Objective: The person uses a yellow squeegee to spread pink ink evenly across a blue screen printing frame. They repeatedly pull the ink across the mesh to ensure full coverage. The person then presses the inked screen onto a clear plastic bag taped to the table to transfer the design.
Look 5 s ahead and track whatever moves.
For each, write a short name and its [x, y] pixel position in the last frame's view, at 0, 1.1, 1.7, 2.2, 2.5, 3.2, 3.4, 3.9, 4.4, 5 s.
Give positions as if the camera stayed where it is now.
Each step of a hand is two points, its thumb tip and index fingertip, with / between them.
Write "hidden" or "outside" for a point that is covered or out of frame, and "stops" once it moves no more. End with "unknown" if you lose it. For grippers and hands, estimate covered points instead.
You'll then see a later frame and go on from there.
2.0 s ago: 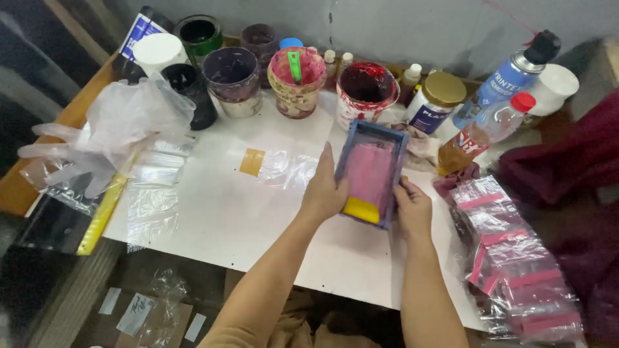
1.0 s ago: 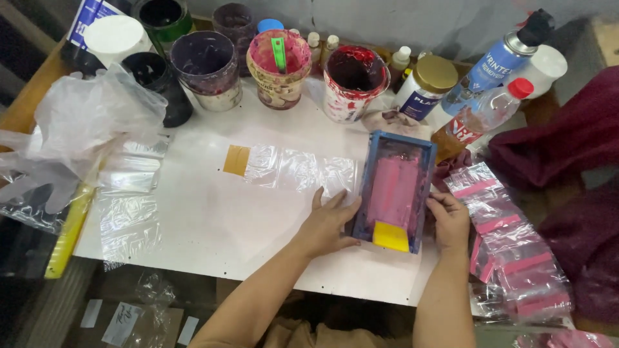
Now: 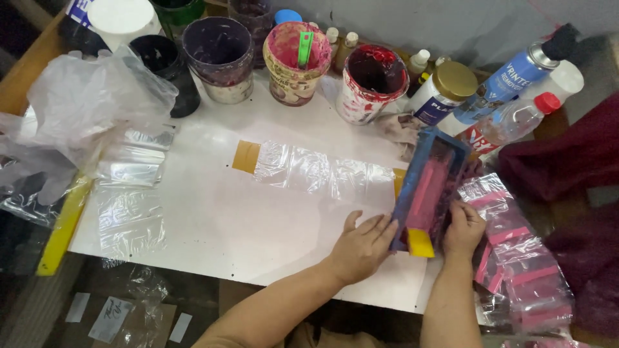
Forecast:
blue screen printing frame: [429, 191] [390, 193] [389, 193] [387, 191] [387, 191] [385, 190] [385, 190] [386, 191] [398, 195] [398, 196]
yellow squeegee: [420, 243] [394, 234] stops
left hand: [398, 250]/[398, 223] [363, 239]/[359, 213] [359, 240]/[356, 213] [359, 237]/[356, 210] [360, 238]/[355, 212] [373, 204]/[370, 165] [365, 219]/[367, 168] [364, 207]/[370, 162] [374, 186]/[375, 174] [374, 185]/[377, 174]
right hand: [454, 205]/[450, 204] [419, 201]/[417, 197] [417, 205]/[415, 198] [416, 202]/[415, 196] [417, 203]/[415, 197] [417, 204]/[419, 191] [416, 203]/[417, 190] [417, 200]/[415, 192] [429, 147]/[423, 146] [419, 148]/[413, 141]

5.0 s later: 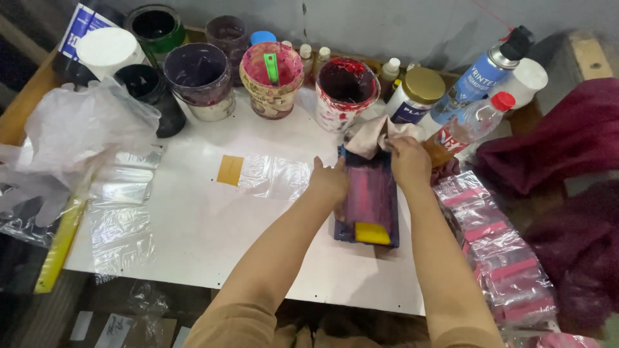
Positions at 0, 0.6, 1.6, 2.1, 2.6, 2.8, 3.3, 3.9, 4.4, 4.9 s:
yellow squeegee: [371, 233] [371, 233] [367, 226] [370, 201] [366, 217] [370, 193] [364, 184] [363, 217] [361, 177] [357, 220]
stained beige rag: [379, 136] [388, 123] [386, 128] stops
left hand: [342, 187]/[348, 177] [339, 189]/[346, 179] [337, 202]/[349, 172] [339, 189]/[348, 168] [336, 204]/[346, 172] [334, 202]/[346, 172] [336, 193]/[347, 172] [341, 192]/[347, 172] [339, 193]/[347, 172] [333, 199]/[344, 174]
right hand: [394, 149]/[388, 143] [359, 127]/[364, 122] [365, 237]/[367, 228] [379, 204]/[378, 204] [376, 222]/[375, 221] [378, 198]/[373, 192] [372, 193]/[368, 190] [373, 231]/[368, 230] [368, 183]/[369, 188] [369, 236]/[367, 231]

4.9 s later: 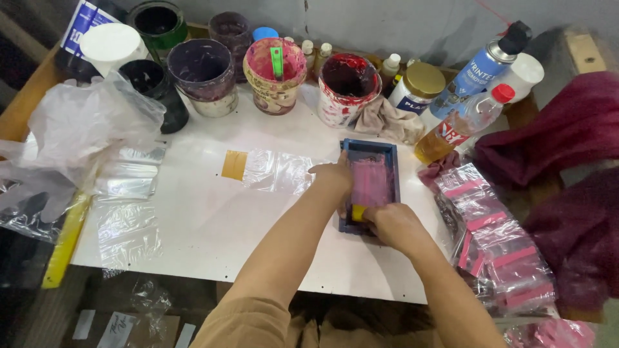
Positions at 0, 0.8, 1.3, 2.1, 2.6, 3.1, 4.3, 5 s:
yellow squeegee: [361, 213] [361, 206] [373, 197] [373, 163] [364, 210] [365, 174] [370, 178] [362, 216]
right hand: [373, 228]/[371, 223] [376, 221]/[368, 213] [384, 204]/[382, 199] [381, 167]/[380, 161] [374, 221]/[374, 217] [371, 179]/[366, 175] [374, 183]/[370, 171] [372, 230]/[366, 220]

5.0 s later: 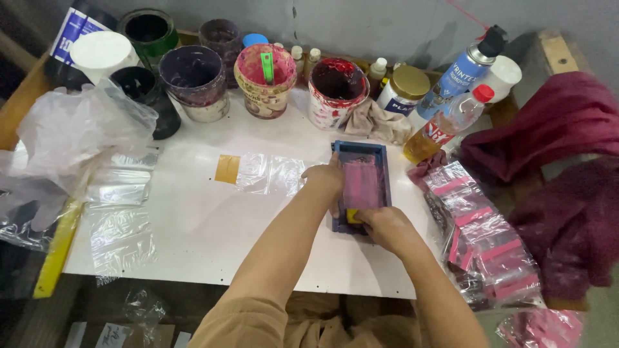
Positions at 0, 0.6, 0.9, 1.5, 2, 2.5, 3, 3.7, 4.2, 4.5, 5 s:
yellow squeegee: [355, 216] [356, 169] [354, 204] [361, 163] [354, 195] [364, 171] [356, 170] [355, 205] [357, 196] [355, 164] [359, 217]
left hand: [334, 189]/[340, 161] [334, 186]/[341, 165] [335, 189]/[340, 164] [336, 184]/[340, 165] [337, 178]/[340, 160] [341, 180]/[343, 161] [330, 192]/[340, 165] [346, 225]/[344, 174] [343, 227]/[342, 179] stops
right hand: [366, 228]/[359, 219] [362, 168]/[353, 167] [368, 208]/[355, 203] [367, 163]/[358, 162] [364, 195]/[351, 194] [370, 172]/[362, 167] [363, 172]/[352, 170] [365, 209]/[358, 208] [366, 198]/[361, 199] [360, 165]/[351, 164] [368, 219]/[359, 219]

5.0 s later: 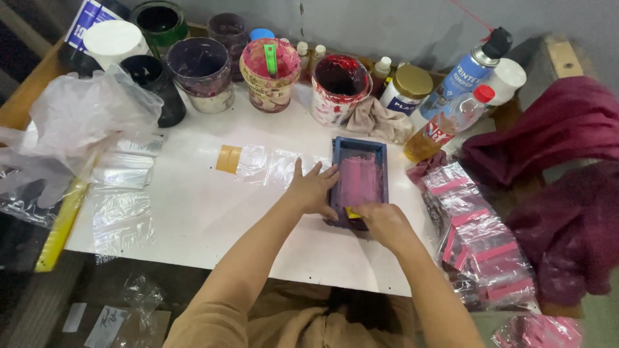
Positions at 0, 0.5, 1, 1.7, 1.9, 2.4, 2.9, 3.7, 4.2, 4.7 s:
yellow squeegee: [355, 213] [354, 210] [358, 185] [354, 205] [355, 213] [355, 210] [357, 173] [348, 210] [359, 167] [356, 214]
left hand: [339, 221]/[339, 174] [341, 190]/[339, 157] [338, 200]/[340, 159] [338, 199]/[339, 159] [338, 200]/[338, 160] [341, 221]/[342, 169] [333, 223]/[340, 170] stops
right hand: [364, 215]/[355, 215] [364, 213]/[354, 212] [366, 187]/[355, 183] [370, 211]/[358, 209] [368, 217]/[356, 216] [364, 212]/[360, 215] [362, 175]/[355, 173] [360, 213]/[353, 213] [364, 167]/[356, 168] [370, 219]/[365, 222]

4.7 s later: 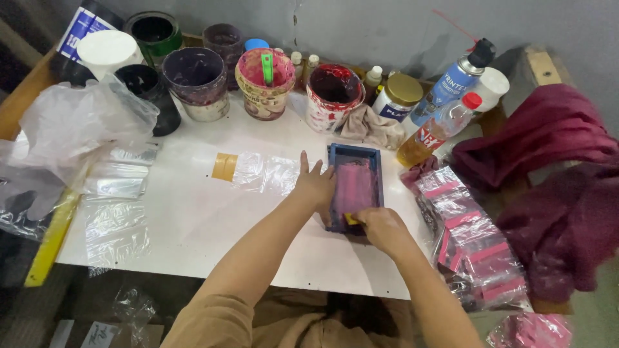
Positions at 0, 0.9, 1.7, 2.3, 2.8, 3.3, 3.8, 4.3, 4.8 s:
yellow squeegee: [352, 218] [359, 175] [352, 221] [356, 173] [355, 217] [353, 217] [359, 186] [350, 172] [353, 213]
left hand: [329, 228]/[337, 175] [327, 208]/[336, 162] [332, 180]/[339, 164] [333, 176]/[338, 165] [335, 188]/[337, 163] [332, 231]/[334, 186] [332, 224]/[335, 191] [333, 232]/[332, 193] [329, 218]/[335, 191]
right hand: [367, 222]/[362, 226] [368, 178]/[360, 176] [362, 224]/[354, 222] [363, 174]/[353, 172] [367, 220]/[356, 219] [363, 220]/[357, 221] [366, 190]/[359, 185] [358, 175]/[350, 174] [364, 214]/[355, 211]

